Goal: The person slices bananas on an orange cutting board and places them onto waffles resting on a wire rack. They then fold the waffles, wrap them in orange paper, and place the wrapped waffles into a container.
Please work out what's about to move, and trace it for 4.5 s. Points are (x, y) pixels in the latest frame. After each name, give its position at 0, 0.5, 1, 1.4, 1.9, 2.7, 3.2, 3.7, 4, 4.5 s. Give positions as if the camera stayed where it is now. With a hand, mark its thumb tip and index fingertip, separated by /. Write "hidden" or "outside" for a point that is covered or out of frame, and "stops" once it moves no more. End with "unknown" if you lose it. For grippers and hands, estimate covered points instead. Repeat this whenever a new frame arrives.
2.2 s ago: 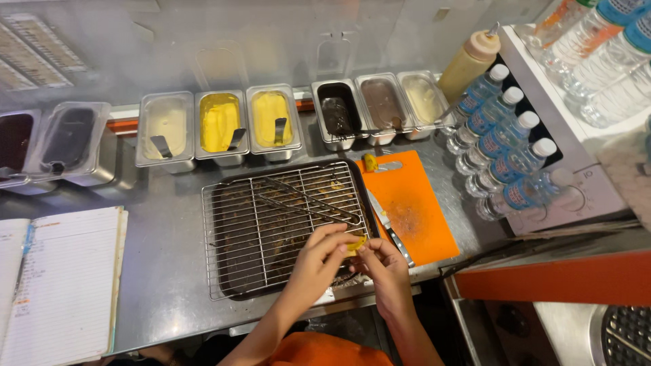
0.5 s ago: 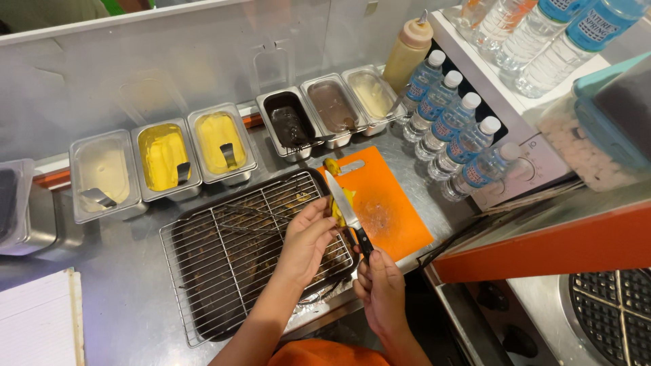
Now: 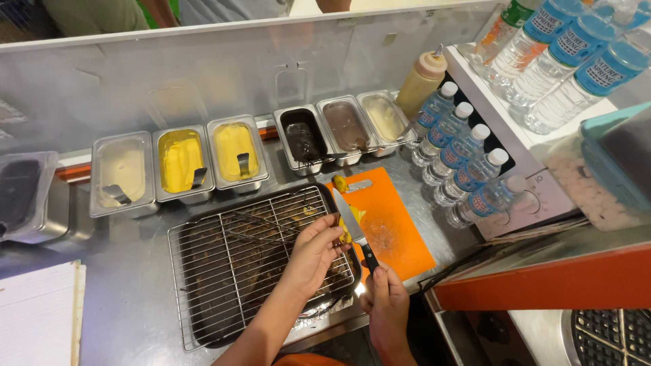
yellow banana peel piece: (351, 224) (345, 219) (323, 225) (270, 247) hidden outside outside outside outside hidden
black-handled knife: (356, 232) (386, 228) (363, 245) outside stops
left hand: (337, 229)/(347, 217) (330, 222)/(340, 212) (310, 232)/(320, 219) (250, 258)/(256, 236) unknown
right hand: (379, 269)/(364, 264) (399, 270)/(387, 267) (375, 270)/(378, 260) (362, 235)/(363, 220) (237, 309)/(223, 285) (210, 214)/(227, 207) outside outside outside outside

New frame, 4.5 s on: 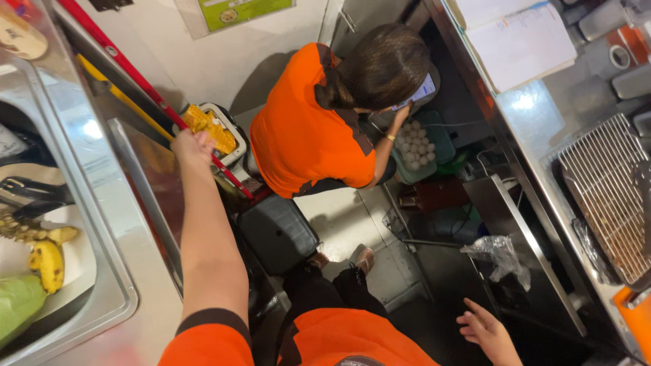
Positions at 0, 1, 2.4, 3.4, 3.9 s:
left hand: (186, 118)/(191, 118) (420, 353)/(417, 348) outside outside outside
right hand: (466, 313)/(465, 299) outside outside unknown

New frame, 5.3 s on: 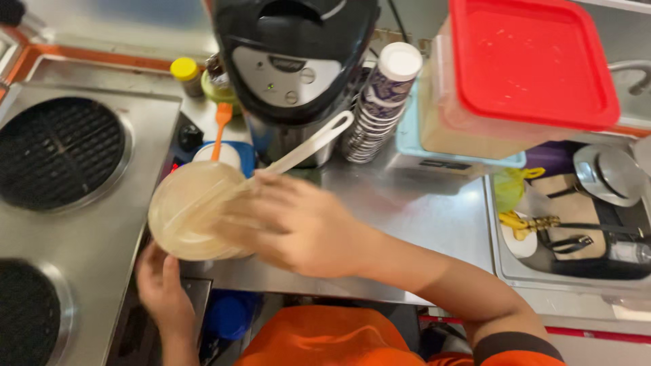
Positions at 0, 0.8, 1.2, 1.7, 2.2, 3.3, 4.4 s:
plastic batter pitcher with white ladle: (203, 217) (282, 159) stops
clear round plastic lid: (198, 209) (292, 136) stops
purple patterned paper cup: (396, 71) (415, 8) (457, 20) (566, 32) (386, 209) (368, 195) (368, 195)
square container with red lid: (517, 81) (517, 81) (517, 81) (517, 81) (517, 81) (611, 27) (539, 215)
left hand: (175, 258)/(159, 241) (329, 226)/(329, 216) (412, 131)/(387, 88) (429, 99)/(398, 61) (386, 232)/(377, 187) (457, 95)/(450, 82) (438, 237)/(435, 214)
right hand: (278, 228)/(247, 209) (384, 32)/outside (422, 39)/(463, 4) (503, 62)/(572, 44) (419, 223)/(396, 219) (610, 99)/(586, 66) (598, 252)/(574, 226)

